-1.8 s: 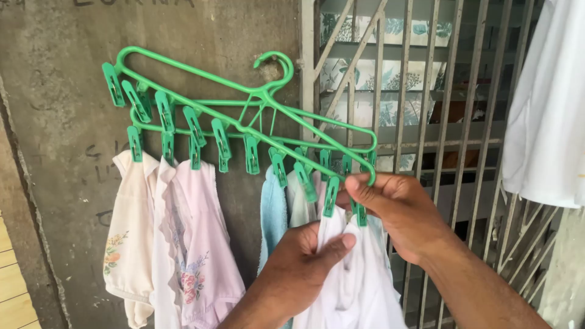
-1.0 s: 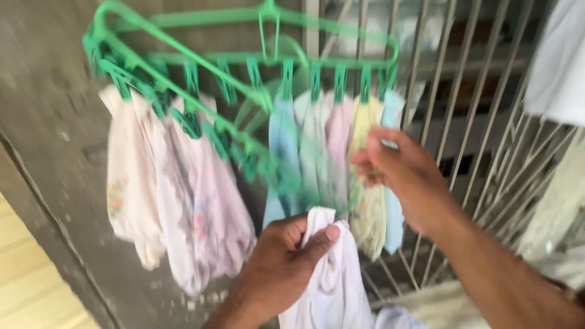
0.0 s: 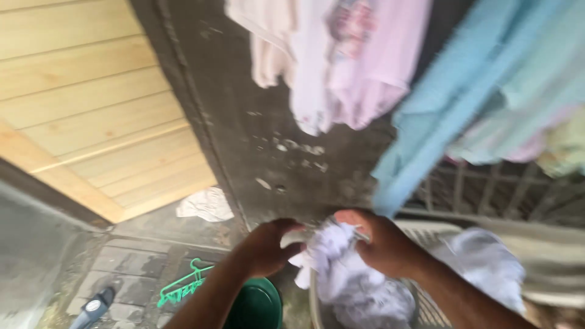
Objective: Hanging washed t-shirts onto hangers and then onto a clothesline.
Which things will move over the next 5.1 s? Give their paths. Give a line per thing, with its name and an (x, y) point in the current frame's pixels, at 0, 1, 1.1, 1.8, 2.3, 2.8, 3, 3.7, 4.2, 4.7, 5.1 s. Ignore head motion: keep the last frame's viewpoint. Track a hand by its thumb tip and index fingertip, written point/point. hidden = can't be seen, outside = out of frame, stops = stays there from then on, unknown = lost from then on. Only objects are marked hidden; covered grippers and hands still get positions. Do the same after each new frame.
green plastic clip hanger: (190, 283) (190, 283) (190, 283) (190, 283) (182, 288) (180, 289) (176, 271) (174, 213) (371, 220) outside hidden
crumpled white t-shirt: (331, 256) hidden hidden hidden hidden hidden hidden (352, 253) stops
left hand: (303, 249)/(300, 227) (80, 307)/(84, 297) (71, 303)/(77, 295) (165, 306)/(161, 300) (175, 310)/(176, 304) (172, 301)/(173, 297) (163, 286)/(162, 278) (158, 247)/(140, 221) (325, 249)/(290, 189) unknown
right hand: (359, 245)/(337, 219) (169, 255)/(169, 248) (156, 254)/(156, 249) (173, 273)/(170, 270) (191, 280)/(189, 278) (196, 276)/(195, 273) (194, 280)/(196, 277) (207, 230)/(208, 214) (479, 279)/(472, 250) unknown

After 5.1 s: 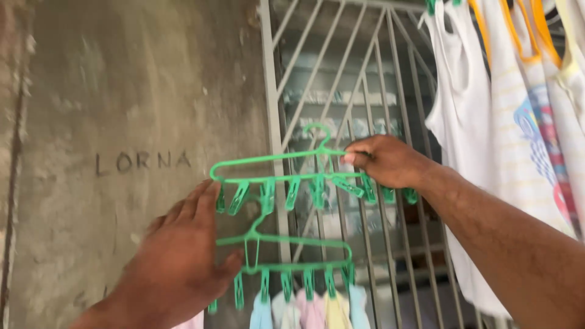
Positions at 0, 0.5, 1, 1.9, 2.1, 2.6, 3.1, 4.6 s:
green plastic clip hanger: (315, 169) (356, 158) (400, 178) (441, 284) (439, 289) outside hidden hidden
left hand: (233, 256)/(216, 182) (269, 183)/(271, 173) (322, 215)/(313, 182) outside/(374, 305) outside/(361, 316) outside unknown
right hand: (345, 162)/(348, 164) (380, 143)/(382, 151) (421, 154)/(422, 158) (436, 252)/(434, 252) (438, 264)/(430, 258) outside unknown

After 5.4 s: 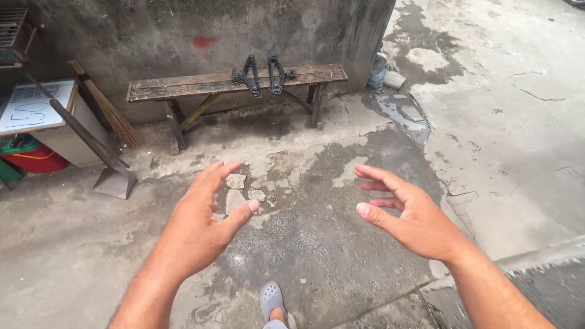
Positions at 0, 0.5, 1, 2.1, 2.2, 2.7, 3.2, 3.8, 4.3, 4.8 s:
bunch of black hangers: (249, 77) (249, 77) (249, 77) (248, 146) (243, 138) (314, 73) (384, 129) (417, 87) (513, 181) outside
left hand: (255, 201)/(235, 156) (244, 136)/(230, 109) (252, 113)/(242, 103) (255, 166)/(253, 176) (249, 161)/(247, 169) (290, 102)/(290, 108) (369, 147)/(375, 155) (408, 101)/(408, 109) (523, 218)/(514, 226) outside
right hand: (360, 208)/(356, 167) (317, 134)/(316, 116) (300, 104)/(299, 94) (273, 105)/(276, 102) (274, 103)/(277, 100) (305, 90)/(321, 94) (379, 148)/(381, 154) (419, 128)/(420, 132) (497, 201)/(515, 223) outside

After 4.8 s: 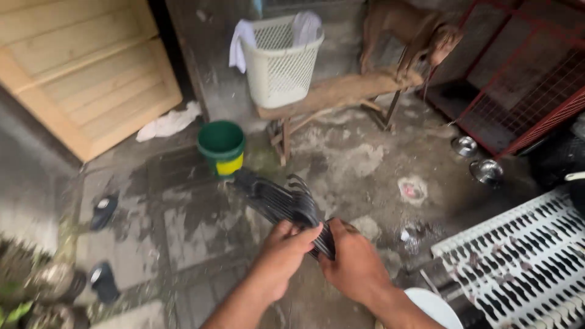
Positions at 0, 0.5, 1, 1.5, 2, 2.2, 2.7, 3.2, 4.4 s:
bunch of black hangers: (288, 208) (270, 72) (306, 31) outside (293, 25) (295, 31) (295, 6) hidden outside
white V-neck t-shirt: hidden hidden (280, 40) (280, 40) (280, 96) (280, 96) (280, 31) outside outside
left hand: (313, 219)/(310, 219) (246, 80)/(239, 44) (287, 53)/(287, 46) (282, 16)/(273, 9) (270, 91)/(270, 94) (269, 92)/(268, 92) (274, 18)/(273, 17) outside outside
right hand: (322, 252)/(331, 229) (301, 104)/(306, 95) (327, 60)/(324, 50) (325, 5)/outside (302, 38)/(299, 35) (305, 44)/(302, 39) (316, 12)/(316, 13) outside outside

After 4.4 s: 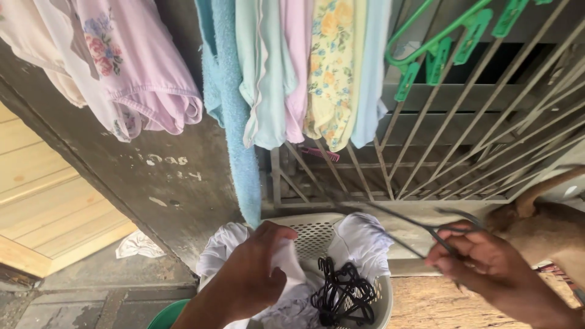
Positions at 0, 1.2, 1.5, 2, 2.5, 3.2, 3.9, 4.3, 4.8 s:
white V-neck t-shirt: (279, 279) (287, 250) (301, 268) (331, 262) (350, 250) (414, 230) (379, 245) (313, 212) (368, 169)
single black hanger: (411, 228) (323, 202) (382, 185) (377, 192) (403, 181) (435, 132) (381, 138) (306, 95) (324, 0)
left hand: (275, 268)/(288, 233) (249, 199)/(300, 179) (211, 212)/(252, 183) (241, 201)/(270, 164) (231, 189)/(243, 157) (229, 114)/(203, 51) (282, 96)/(275, 91) (275, 55)/(280, 61) outside
right hand: (437, 261)/(432, 240) (358, 154)/(369, 196) (390, 134)/(414, 182) (377, 177)/(400, 196) (420, 157)/(419, 175) (492, 67)/(466, 120) (418, 80)/(407, 136) (447, 95)/(415, 128) (553, 18)/outside

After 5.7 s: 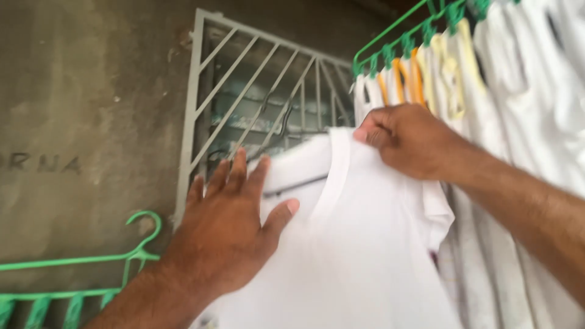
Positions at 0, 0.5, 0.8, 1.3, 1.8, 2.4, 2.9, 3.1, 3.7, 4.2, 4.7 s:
white V-neck t-shirt: (343, 251) (409, 152) (380, 117) (390, 149) (401, 99) (366, 134) (376, 173) (376, 173) hidden hidden hidden
single black hanger: (279, 169) (378, 13) outside (360, 26) outside (349, 2) hidden hidden hidden hidden hidden
left hand: (289, 201)/(259, 148) (325, 122)/(301, 89) (327, 120)/(306, 85) (292, 108)/(273, 69) (265, 67)/(248, 13) (249, 165)/(255, 102) (219, 316)/(224, 240) outside unknown
right hand: (360, 139)/(365, 150) outside outside outside outside outside (301, 251)/(302, 206) outside outside outside outside

